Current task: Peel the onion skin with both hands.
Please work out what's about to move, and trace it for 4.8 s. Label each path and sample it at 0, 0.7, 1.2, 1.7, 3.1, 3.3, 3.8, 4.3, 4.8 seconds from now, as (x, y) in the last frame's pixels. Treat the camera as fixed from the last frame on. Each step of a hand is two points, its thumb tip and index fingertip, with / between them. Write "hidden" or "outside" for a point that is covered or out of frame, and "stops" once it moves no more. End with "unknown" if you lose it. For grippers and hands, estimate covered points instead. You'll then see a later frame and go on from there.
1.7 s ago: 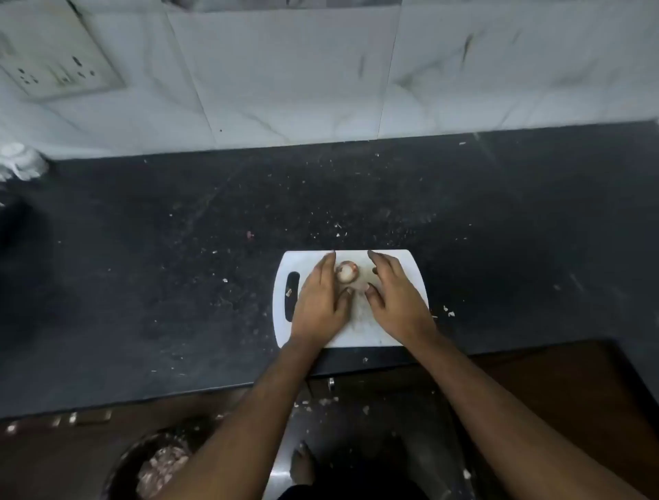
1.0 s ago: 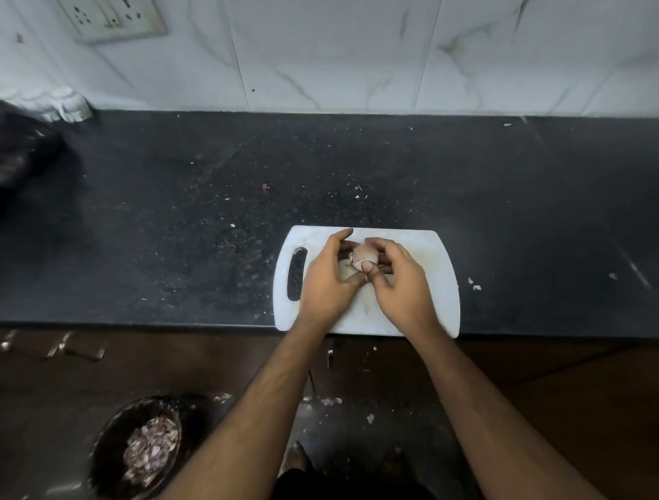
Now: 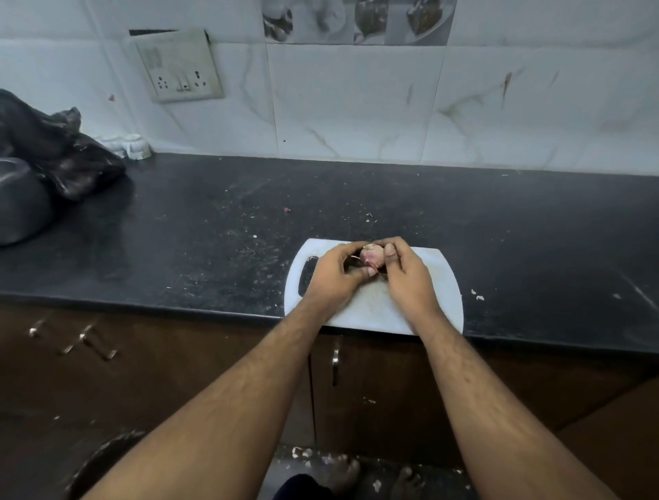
left hand: (373, 273)/(372, 248) (373, 271)/(367, 248) (370, 266)/(356, 250) (369, 281)/(361, 258) (373, 276)/(359, 247) (376, 271)/(365, 248) (373, 270)/(369, 251) stops
right hand: (387, 246)/(375, 248) (370, 261)/(373, 259) (388, 260)/(382, 250) (378, 258)/(375, 257) (366, 262)/(374, 258) (379, 258)/(383, 264) (394, 261)/(390, 242) (373, 259)/(376, 255) (370, 256)/(369, 260)

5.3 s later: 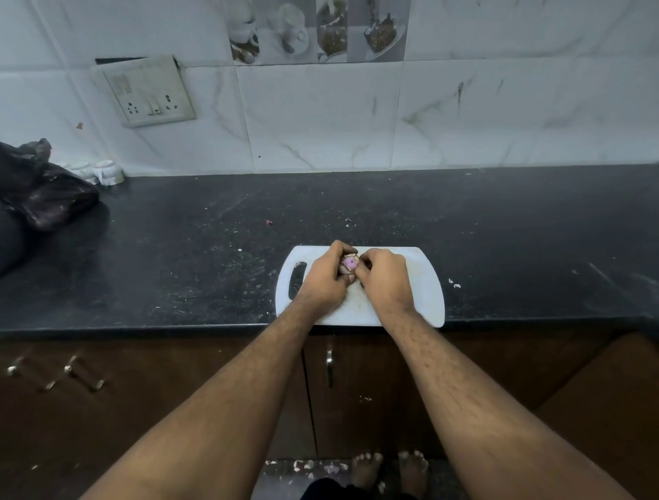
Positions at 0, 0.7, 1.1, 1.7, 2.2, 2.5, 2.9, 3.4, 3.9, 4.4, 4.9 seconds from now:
left hand: (350, 276)/(353, 258) (354, 276)/(350, 263) (351, 279)/(351, 263) (349, 279)/(340, 264) (356, 272)/(341, 251) (359, 278)/(349, 261) (357, 276)/(351, 258) (351, 271)/(348, 255) (349, 264)/(347, 244) (344, 268)/(345, 251) (343, 269)/(335, 245)
right hand: (354, 259)/(357, 267) (357, 262)/(360, 265) (367, 262)/(365, 261) (372, 264)/(357, 252) (358, 256)/(346, 254) (359, 260)/(347, 257) (356, 261)/(351, 261) (362, 254)/(355, 263) (364, 252)/(360, 258) (361, 255)/(358, 260) (360, 256)/(360, 241)

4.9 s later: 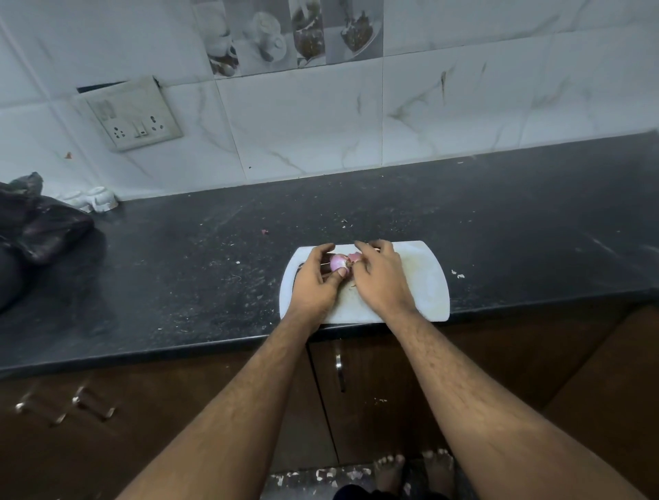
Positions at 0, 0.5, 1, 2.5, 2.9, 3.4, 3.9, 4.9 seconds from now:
left hand: (343, 271)/(333, 247) (348, 272)/(343, 259) (342, 272)/(348, 254) (346, 277)/(345, 260) (348, 276)/(346, 262) (350, 277)/(343, 263) (354, 277)/(344, 265) (345, 275)/(349, 256)
right hand: (359, 257)/(357, 241) (357, 261)/(352, 251) (355, 261)/(356, 255) (352, 263)/(353, 260) (358, 264)/(355, 262) (352, 259)/(355, 262) (349, 259)/(354, 261) (389, 262)/(378, 248)

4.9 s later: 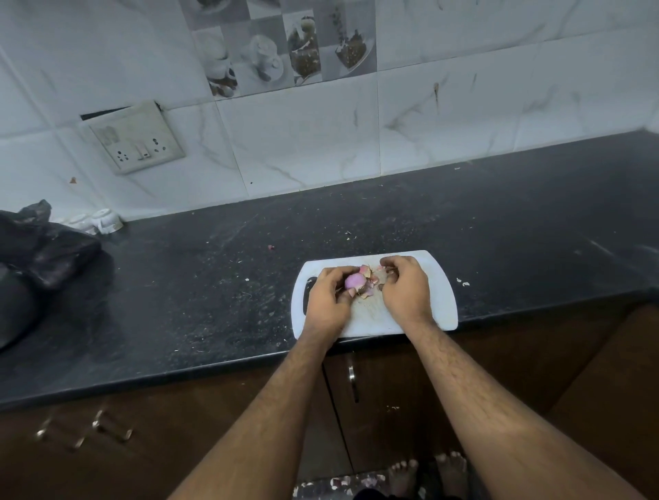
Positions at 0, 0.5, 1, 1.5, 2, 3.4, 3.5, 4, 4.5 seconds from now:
right hand: (395, 274)/(384, 260) (367, 275)/(364, 272) (358, 278)/(361, 275) (369, 277)/(371, 278) (361, 270)/(361, 265) (359, 281)/(357, 275) (364, 279)/(359, 275) (356, 283)/(357, 276) (357, 280)/(356, 274)

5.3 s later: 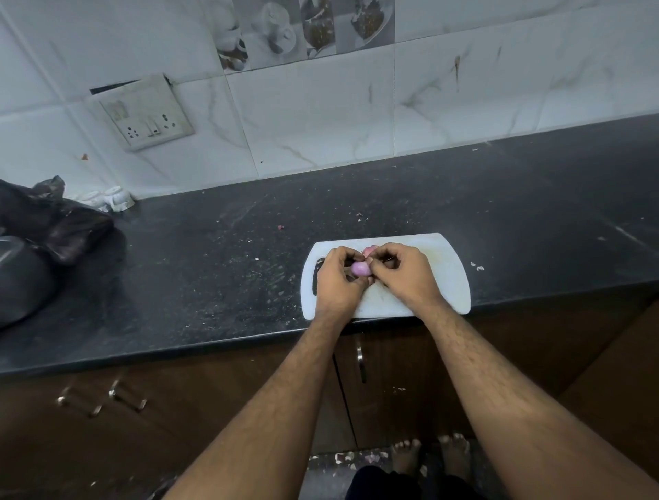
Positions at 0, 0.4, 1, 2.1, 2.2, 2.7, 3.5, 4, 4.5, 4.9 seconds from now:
left hand: (372, 278)/(363, 260) (372, 279)/(362, 262) (373, 276)/(359, 261) (371, 270)/(363, 257) (371, 270)/(363, 256) (365, 271)/(364, 256) (370, 268)/(363, 256) (353, 263)/(354, 249) (358, 263)/(354, 255) (354, 261)/(352, 250)
right hand: (370, 263)/(368, 259) (373, 258)/(373, 256) (381, 253)/(378, 254) (385, 253)/(381, 251) (392, 252)/(382, 246) (361, 261)/(367, 251) (380, 261)/(373, 253) (393, 255)/(387, 249) (370, 261)/(369, 261) (375, 256)/(366, 256)

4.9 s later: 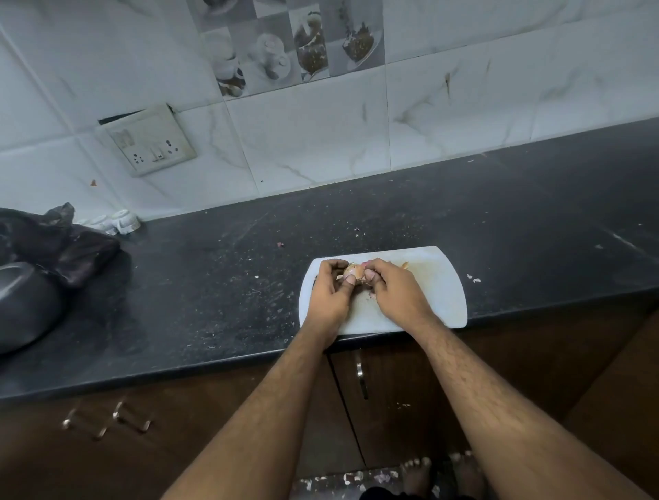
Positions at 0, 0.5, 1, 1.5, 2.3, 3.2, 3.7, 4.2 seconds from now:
left hand: (350, 277)/(348, 266) (340, 270)/(349, 268) (360, 280)/(362, 266) (362, 286)/(363, 269) (362, 292)/(359, 278) (362, 290)/(355, 277) (363, 289)/(364, 269) (362, 288)/(364, 270)
right hand: (370, 271)/(362, 272) (369, 272)/(365, 257) (364, 282)/(365, 271) (371, 274)/(370, 267) (369, 280)/(368, 276) (366, 278)/(360, 269) (365, 279)/(365, 272) (366, 279)/(365, 273)

